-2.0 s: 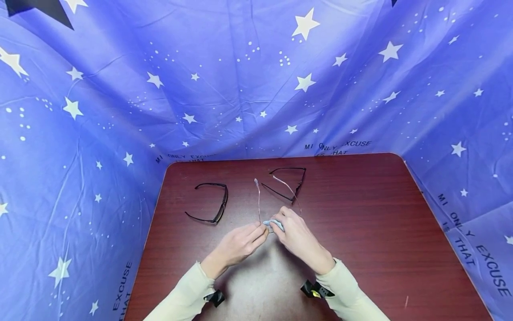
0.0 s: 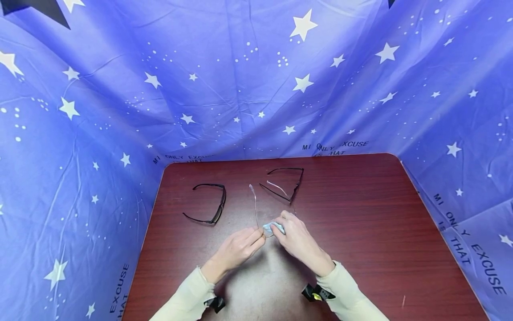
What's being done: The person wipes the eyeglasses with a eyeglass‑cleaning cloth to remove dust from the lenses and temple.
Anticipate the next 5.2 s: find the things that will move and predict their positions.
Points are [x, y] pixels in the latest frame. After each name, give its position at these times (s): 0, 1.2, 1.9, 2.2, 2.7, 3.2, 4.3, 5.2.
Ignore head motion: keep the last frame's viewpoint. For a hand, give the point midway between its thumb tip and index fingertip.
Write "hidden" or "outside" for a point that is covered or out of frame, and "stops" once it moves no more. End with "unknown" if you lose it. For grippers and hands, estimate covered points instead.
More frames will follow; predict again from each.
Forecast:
light blue cleaning cloth: [273, 228] [284, 219] [286, 224] [289, 224] [285, 225] [286, 228] [287, 227] [284, 219]
right hand: [279, 228] [287, 218] [289, 223] [292, 224] [290, 225] [290, 229] [291, 228] [290, 217]

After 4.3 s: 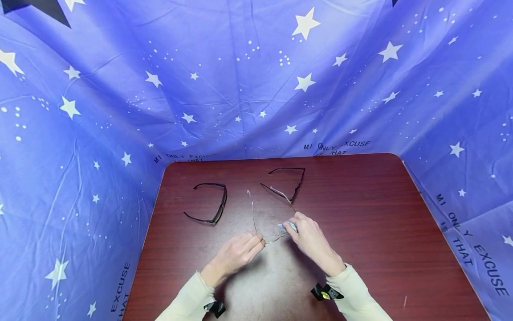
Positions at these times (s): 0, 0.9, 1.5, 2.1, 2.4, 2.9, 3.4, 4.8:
thin metal-framed eyeglasses: [273, 227] [270, 226] [272, 210] [273, 208] [270, 207] [269, 207] [272, 211] [269, 206]
light blue cleaning cloth: [288, 227] [285, 219] [285, 226] [269, 222] [270, 222] [266, 224] [279, 221] [270, 227]
left hand: [268, 244] [268, 239] [262, 227] [265, 229] stops
right hand: [292, 228] [291, 217] [294, 224] [278, 224] [279, 224] [275, 225] [288, 221] [281, 232]

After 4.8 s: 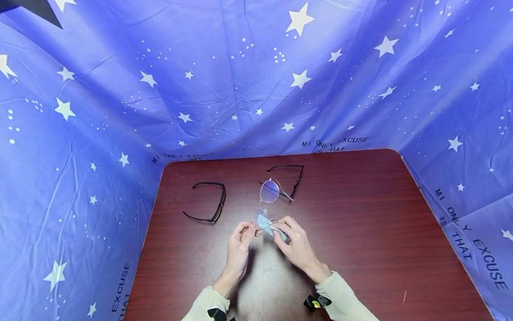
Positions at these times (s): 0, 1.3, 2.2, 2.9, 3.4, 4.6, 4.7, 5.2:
thin metal-framed eyeglasses: [266, 204] [270, 207] [257, 203] [259, 207] [279, 225] stops
light blue cleaning cloth: [268, 226] [269, 228] [277, 223] [280, 210] [288, 197] [292, 205] [288, 204] [293, 201]
left hand: [263, 228] [267, 233] [257, 230] [258, 234] [271, 245] [265, 245] stops
right hand: [279, 230] [278, 232] [295, 221] [298, 211] [305, 205] [308, 207] [306, 207] [311, 206]

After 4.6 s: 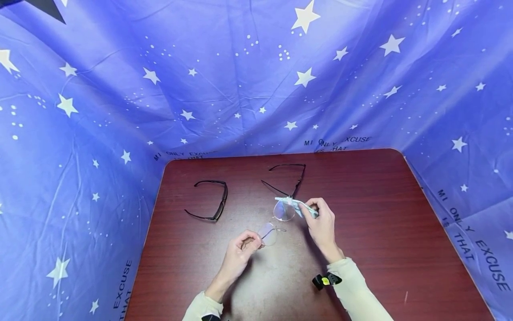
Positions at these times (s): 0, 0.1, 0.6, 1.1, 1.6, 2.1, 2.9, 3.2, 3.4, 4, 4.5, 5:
thin metal-framed eyeglasses: [275, 222] [278, 224] [278, 224] [271, 220] [280, 226] [277, 225] [276, 224] [278, 224] [276, 223] [272, 217] [260, 207] [261, 212]
light blue cleaning cloth: [294, 204] [290, 203] [295, 201] [320, 197] [294, 196] [288, 202] [284, 204] [287, 196] [287, 195] [292, 212] [307, 217] [311, 223]
left hand: [268, 244] [270, 245] [269, 244] [263, 241] [270, 246] [268, 245] [268, 245] [270, 245] [270, 245] [264, 239] [255, 228] [257, 226]
right hand: [311, 206] [309, 207] [314, 206] [330, 199] [308, 203] [302, 208] [297, 210] [300, 204] [300, 204] [304, 216] [318, 219] [324, 225]

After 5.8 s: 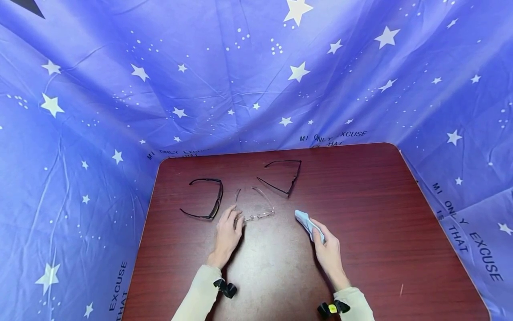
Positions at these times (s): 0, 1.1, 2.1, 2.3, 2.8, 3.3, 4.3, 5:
light blue cleaning cloth: [307, 224] [317, 227] [315, 224] [314, 219] [302, 213] [285, 213] [270, 217] [268, 217]
black sunglasses with thin arms: [291, 178] [291, 178] [299, 179] [299, 183] [296, 197] [283, 197] [275, 197] [271, 198]
left hand: [249, 216] [298, 192] [297, 195] [296, 200] [289, 218] [278, 222] [272, 223] [272, 227]
right hand: [320, 225] [330, 228] [328, 225] [328, 217] [302, 208] [289, 210] [277, 216] [274, 217]

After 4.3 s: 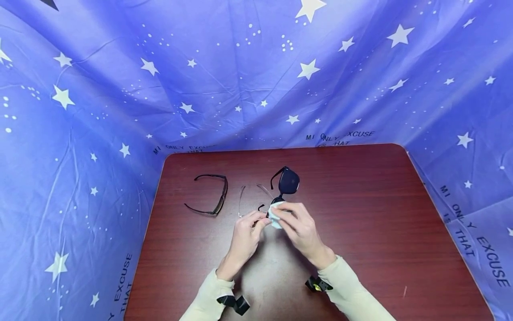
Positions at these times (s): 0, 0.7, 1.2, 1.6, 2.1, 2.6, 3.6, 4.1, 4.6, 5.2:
light blue cleaning cloth: [276, 215] [274, 214] [277, 212] [272, 220] [273, 217] [280, 211] [275, 230] [299, 199] [287, 208] [294, 198]
black sunglasses with thin arms: [281, 194] [277, 196] [278, 199] [277, 200] [273, 200] [275, 201] [271, 198] [278, 208] stops
left hand: [278, 221] [277, 224] [279, 227] [278, 227] [273, 227] [274, 227] [268, 224] [272, 231] stops
right hand: [283, 213] [280, 215] [282, 211] [278, 220] [279, 217] [285, 211] [282, 228] [304, 198] [292, 207] [299, 196]

